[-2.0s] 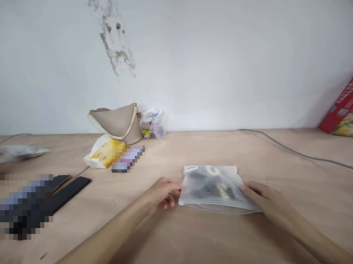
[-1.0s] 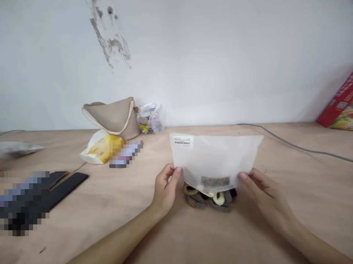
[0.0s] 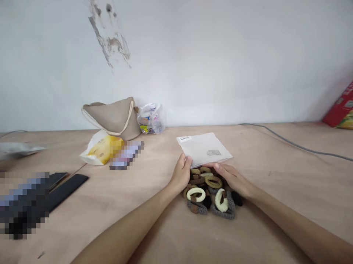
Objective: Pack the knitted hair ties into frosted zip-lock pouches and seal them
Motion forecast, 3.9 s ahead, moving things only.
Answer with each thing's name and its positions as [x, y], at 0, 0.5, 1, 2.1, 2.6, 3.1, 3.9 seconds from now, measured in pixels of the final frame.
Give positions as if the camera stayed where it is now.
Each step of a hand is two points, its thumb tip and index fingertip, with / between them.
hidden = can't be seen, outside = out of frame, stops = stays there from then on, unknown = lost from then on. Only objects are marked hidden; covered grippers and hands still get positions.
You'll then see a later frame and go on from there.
frosted zip-lock pouch: [204, 149] [215, 174] [210, 176] [212, 167] [210, 174] stops
cream knitted hair tie: [196, 194] [197, 255] outside stops
cream knitted hair tie: [222, 199] [248, 256] [252, 263] stops
cream knitted hair tie: [207, 175] [217, 222] [217, 228] stops
black knitted hair tie: [207, 200] [213, 255] outside stops
black knitted hair tie: [237, 198] [274, 263] hidden hidden hidden hidden hidden
gray knitted hair tie: [197, 208] outside hidden hidden hidden outside outside
gray knitted hair tie: [231, 204] [264, 261] outside stops
tan knitted hair tie: [213, 181] [232, 234] [232, 240] stops
left hand: [193, 156]/[194, 158] [199, 181]/[203, 179] [189, 174]/[192, 174] [188, 174]/[199, 170] [181, 178]/[197, 166] [184, 182]/[197, 161] [184, 183]/[199, 162]
right hand: [212, 165]/[200, 168] [230, 206]/[214, 204] [239, 184]/[229, 176] [244, 180]/[232, 169] [247, 208]/[239, 208] [255, 234]/[237, 217] [222, 218]/[210, 212]

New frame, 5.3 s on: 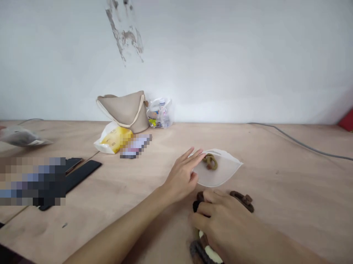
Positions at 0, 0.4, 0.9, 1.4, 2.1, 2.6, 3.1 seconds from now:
frosted zip-lock pouch: [217, 166] [216, 166] [215, 166] [211, 162] [209, 164] stops
black knitted hair tie: [197, 206] [190, 190] stops
dark brown knitted hair tie: [242, 201] [242, 201] [242, 201] [242, 201] [242, 201] [238, 197] [203, 169]
brown knitted hair tie: hidden hidden [222, 190] [217, 184] [204, 169] [204, 169] hidden
left hand: [190, 173]/[206, 154] [189, 173]/[204, 153] [188, 171]/[204, 152] [185, 169]/[199, 148] [185, 170]/[197, 148] unknown
right hand: [203, 233]/[201, 233] [225, 197]/[210, 196] [237, 192]/[229, 196] [234, 190]/[222, 188] [249, 190]/[238, 189] [251, 207]/[241, 202] [216, 185]/[210, 190]

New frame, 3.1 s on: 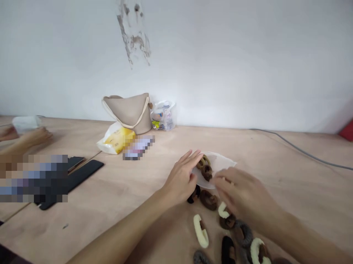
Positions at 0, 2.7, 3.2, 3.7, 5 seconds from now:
black knitted hair tie: [228, 250] [228, 250] [228, 250] [218, 257] hidden
black knitted hair tie: [194, 194] [194, 194] [194, 194] [194, 194] [212, 221]
black knitted hair tie: hidden outside [262, 201] hidden hidden

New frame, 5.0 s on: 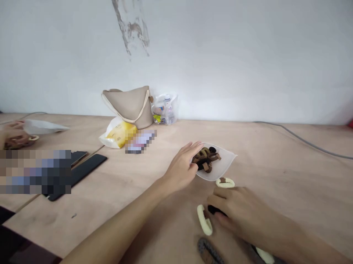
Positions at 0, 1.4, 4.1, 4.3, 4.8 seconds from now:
frosted zip-lock pouch: [213, 161] [214, 162] [227, 175] [225, 176] [224, 175]
gray knitted hair tie: hidden hidden [251, 204] [221, 165] [221, 165]
gray knitted hair tie: hidden hidden [242, 212] [239, 211] [237, 187]
left hand: [190, 165]/[205, 145] [191, 168]/[208, 146] [198, 179]/[223, 152] stops
right hand: [219, 212]/[216, 216] [206, 222]/[204, 222] [277, 239]/[249, 233] [261, 214]/[240, 210] [264, 219]/[239, 211]

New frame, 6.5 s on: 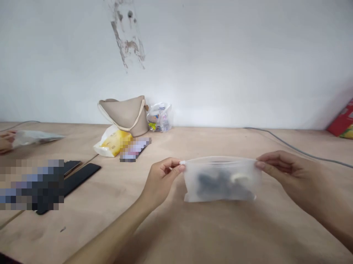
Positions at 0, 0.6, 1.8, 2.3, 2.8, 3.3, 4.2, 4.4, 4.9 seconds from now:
frosted zip-lock pouch: [221, 180] [205, 181] [218, 218] [219, 223] [225, 227] [222, 210] [229, 180] [231, 184] [224, 169]
left hand: [185, 165]/[186, 169] [175, 167]/[175, 171] outside/[216, 189] [210, 254]/[197, 188] outside [260, 249]/[254, 254] [202, 176]/[202, 183] [196, 181]/[199, 184] [194, 173]/[195, 178]
right hand: [259, 163]/[257, 162] [229, 165]/[221, 170] outside/[222, 193] [229, 259]/[239, 195] unknown

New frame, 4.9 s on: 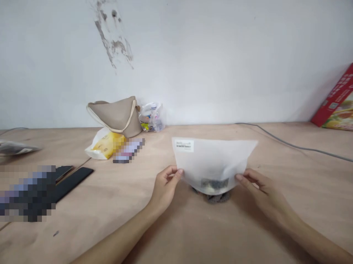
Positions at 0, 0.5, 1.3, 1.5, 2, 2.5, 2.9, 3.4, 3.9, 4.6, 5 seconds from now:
frosted zip-lock pouch: [213, 164] [204, 142] [215, 162] [212, 164] [199, 161] [199, 163] [197, 163] [197, 165] [197, 163] [199, 166] [197, 168]
cream knitted hair tie: hidden [210, 189] [213, 213] [214, 217] stops
cream knitted hair tie: hidden [221, 213] [240, 236] [238, 232] [238, 232] [238, 232] [238, 232] [238, 232] [238, 232] hidden hidden
cream knitted hair tie: hidden [227, 182] [235, 206] [235, 208] [235, 208] [235, 208] [235, 208] [235, 208] [235, 208] hidden hidden
tan knitted hair tie: hidden hidden hidden hidden [212, 183] [212, 183] [212, 183] [212, 170] [189, 167] stops
tan knitted hair tie: hidden hidden hidden [219, 186] [219, 186] [219, 186] [219, 186] [219, 186] [211, 182] hidden hidden
tan knitted hair tie: hidden [201, 173] [204, 190] [204, 192] [204, 192] [204, 192] [204, 192] [204, 192] [204, 192] [204, 193] [201, 182]
left hand: [184, 170]/[185, 175] [184, 149]/[182, 154] [192, 165]/[189, 172] [187, 166]/[182, 173] [188, 180]/[182, 167] [180, 172]/[183, 176] [181, 177]/[192, 171] [181, 176]/[193, 165] [177, 178]/[191, 168] [180, 177]/[194, 166] [180, 179]/[194, 165]
right hand: [237, 177]/[235, 182] [226, 151]/[224, 153] [218, 180]/[207, 183] [227, 174]/[223, 169] [226, 172]/[224, 164] [228, 174]/[225, 173] [234, 190]/[224, 189] [224, 177]/[217, 175] [224, 189]/[216, 194] [205, 196]/[200, 196] [209, 182]/[199, 180]

